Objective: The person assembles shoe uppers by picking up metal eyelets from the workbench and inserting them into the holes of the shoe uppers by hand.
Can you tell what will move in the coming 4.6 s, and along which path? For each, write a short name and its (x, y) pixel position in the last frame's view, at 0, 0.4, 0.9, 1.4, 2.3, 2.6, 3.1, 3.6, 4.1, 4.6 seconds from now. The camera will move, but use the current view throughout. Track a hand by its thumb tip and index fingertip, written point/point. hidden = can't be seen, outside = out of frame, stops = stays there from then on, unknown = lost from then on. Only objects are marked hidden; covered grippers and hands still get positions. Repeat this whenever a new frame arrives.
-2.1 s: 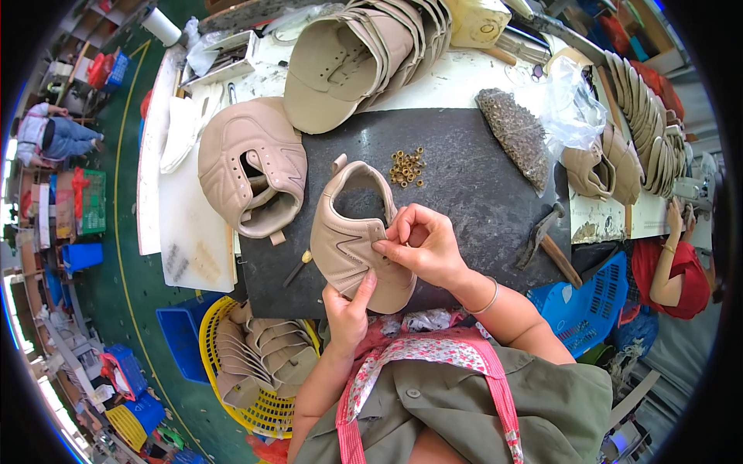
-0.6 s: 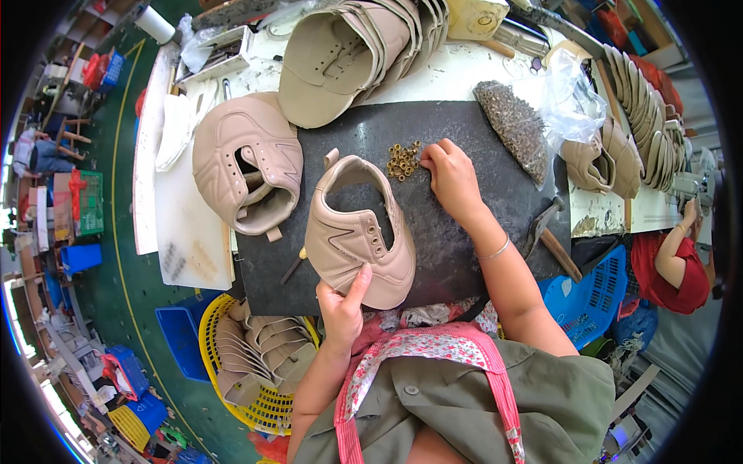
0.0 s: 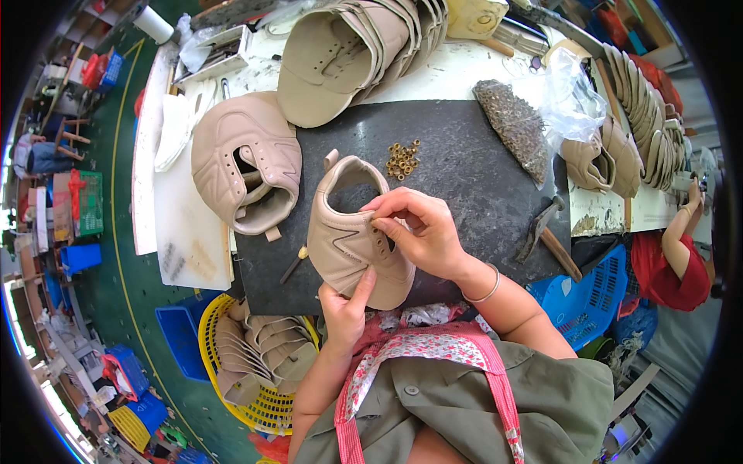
beige shoe upper: (354, 240) (354, 239) (354, 239) (350, 240) (319, 95) (314, 79) stops
beige shoe upper: (245, 159) (245, 159) (245, 159) (245, 159) (243, 164) (228, 172) (276, 216) (310, 213) (318, 212) (329, 215)
left hand: (369, 270)/(365, 253) (361, 274)/(355, 255) (361, 271)/(352, 252) (365, 276)/(354, 257) (243, 205)/(215, 206) (232, 209)/(205, 210) (305, 257)/(293, 238) (348, 262)/(337, 242) (355, 264)/(344, 246) (307, 269)/(295, 261)
right hand: (379, 224)/(379, 214) (381, 202)/(392, 196) (409, 212)/(406, 205) (383, 265)/(395, 253) (353, 84)/(374, 75) (350, 74)/(373, 65) (407, 182)/(412, 178) (389, 224)/(389, 213) (380, 237)/(378, 235) (387, 248)/(412, 247)

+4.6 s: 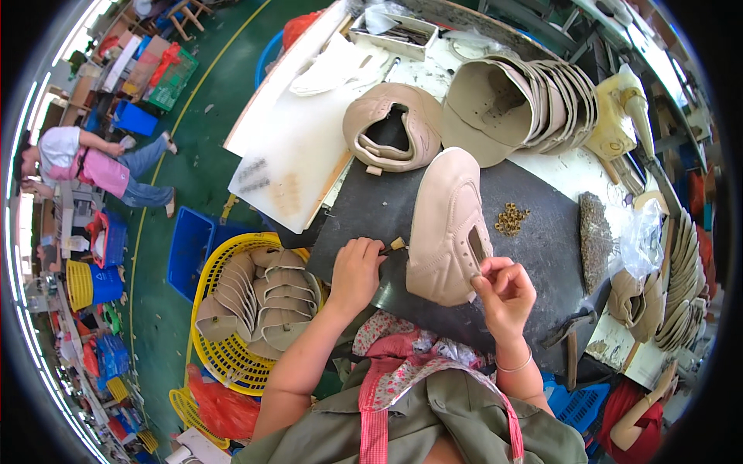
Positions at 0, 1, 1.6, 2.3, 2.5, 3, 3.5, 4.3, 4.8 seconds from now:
beige shoe upper: (448, 227) (415, 239) (429, 236) (441, 237) stops
small black and yellow hand tool: (389, 247) (320, 144) stops
left hand: (383, 259)/(380, 247) (415, 284)/(412, 260) (440, 286)/(438, 262) (443, 285)/(441, 271) (443, 286)/(441, 271) (446, 289)/(443, 276) stops
right hand: (477, 280)/(498, 289) (472, 258)/(482, 254) (459, 279)/(461, 275) (512, 235)/(516, 234) (507, 244)/(510, 241) (456, 279)/(467, 268) (512, 239)/(516, 240) (496, 235)/(506, 234) (469, 264)/(471, 256)

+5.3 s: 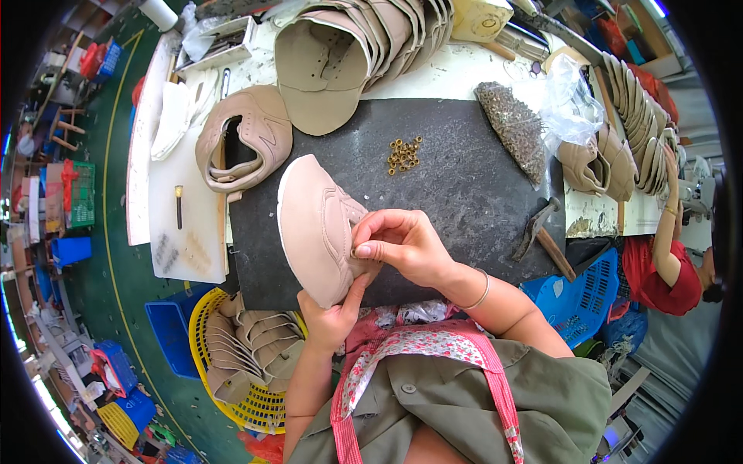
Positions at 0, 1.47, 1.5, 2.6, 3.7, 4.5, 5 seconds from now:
beige shoe upper: (325, 230) (193, 297) (189, 299) (230, 278) (332, 243) stops
left hand: (364, 273)/(352, 258) (195, 362)/(176, 316) (188, 363)/(170, 319) (213, 345)/(190, 288) (347, 286)/(332, 256) (352, 278)/(340, 253) (356, 282)/(340, 253)
right hand: (358, 249)/(356, 245) (374, 216)/(373, 211) (366, 238)/(363, 233) (355, 283)/(346, 273) (362, 268)/(374, 257) (384, 233)/(383, 232) (371, 247)/(373, 236)

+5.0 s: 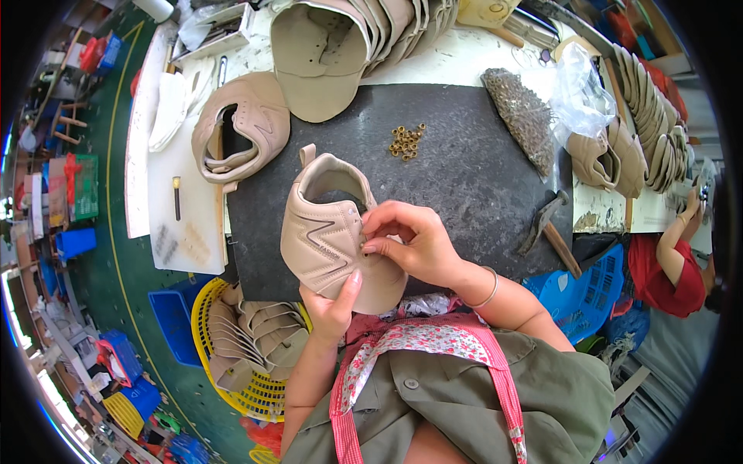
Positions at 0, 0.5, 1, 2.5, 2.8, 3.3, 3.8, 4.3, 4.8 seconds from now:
beige shoe upper: (336, 235) (342, 231) (340, 231) (341, 231) (344, 229) (340, 230) (350, 233) (317, 165) (322, 152)
beige shoe upper: (241, 125) (241, 125) (241, 125) (241, 125) (241, 125) (241, 125) (241, 125) (204, 162) (187, 216)
beige shoe upper: hidden hidden hidden hidden hidden hidden hidden (213, 207) (204, 268)
left hand: (355, 275)/(340, 245) (352, 271)/(343, 247) (354, 270)/(343, 245) (359, 274)/(348, 249) (357, 271)/(350, 250) (356, 272)/(345, 248) (254, 247)/(250, 220) (188, 192)/(170, 196) (214, 248)/(176, 254)
right hand: (371, 239)/(373, 228) (406, 162)/(411, 153) (400, 207)/(398, 200) (376, 228)/(380, 212) (399, 163)/(414, 157) (383, 209)/(378, 205) (382, 211)/(413, 210) (348, 127)/(363, 125) (352, 111)/(360, 110)

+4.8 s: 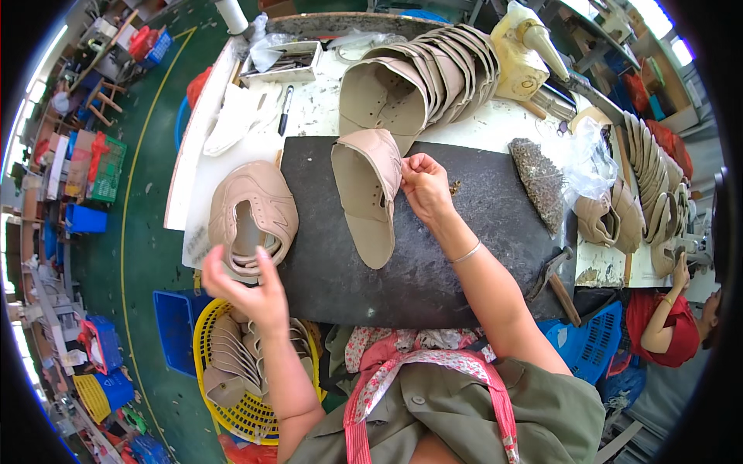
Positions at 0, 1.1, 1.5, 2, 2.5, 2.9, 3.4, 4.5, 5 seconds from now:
beige shoe upper: (367, 191) (369, 122) stops
beige shoe upper: (254, 215) (257, 216) (288, 214) (309, 224) (309, 234) (326, 243) (356, 236) (375, 250) (383, 251)
beige shoe upper: (247, 269) (241, 269) (245, 212) stops
clear plastic bag: (589, 162) (589, 162) (564, 175) (566, 180) (572, 180) stops
left hand: (262, 253)/(224, 249) (230, 252)/(209, 249) (309, 256)/(247, 242) (345, 256)/(284, 240) (302, 264)/(288, 242) (337, 284)/(318, 253) (366, 291)/(360, 267) (386, 293)/(376, 267) (394, 293)/(389, 274)
right hand: (400, 160)/(407, 160) (488, 132)/(507, 128) (560, 158)/(559, 160) (562, 170)/(560, 163) (537, 208)/(528, 205) (454, 216)/(450, 199) (455, 215)/(457, 209) (421, 290)/(429, 278) (446, 235)/(455, 231)

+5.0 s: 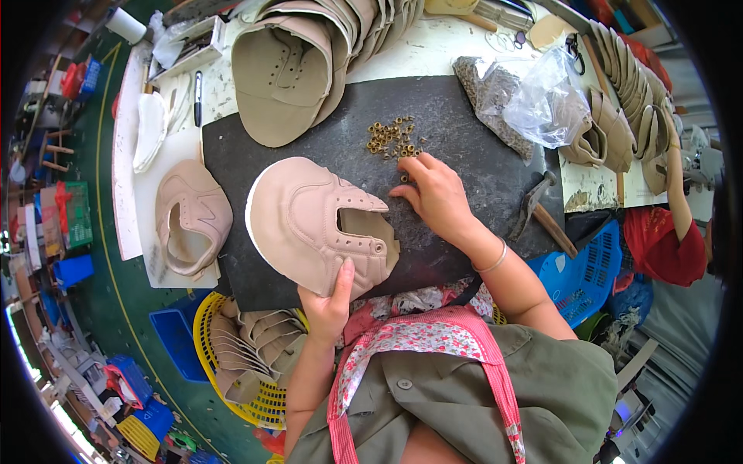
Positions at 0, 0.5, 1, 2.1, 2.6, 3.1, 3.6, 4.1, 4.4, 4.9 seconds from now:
left hand: (349, 267)/(339, 247) (349, 268)/(330, 241) (353, 267)/(343, 248) (352, 266)/(334, 241) (359, 272)/(336, 240) (357, 267)/(340, 242) (357, 258)/(351, 244) (352, 258)/(345, 240) (352, 259)/(344, 241) (364, 261)/(355, 243)
right hand: (398, 185)/(409, 178) (381, 246)/(373, 241) (385, 237)/(391, 213) (429, 177)/(430, 169) (380, 249)/(384, 238) (382, 247)/(386, 240) (404, 265)/(411, 263) (423, 170)/(436, 165) (405, 207)/(403, 202) (390, 244)/(396, 236)

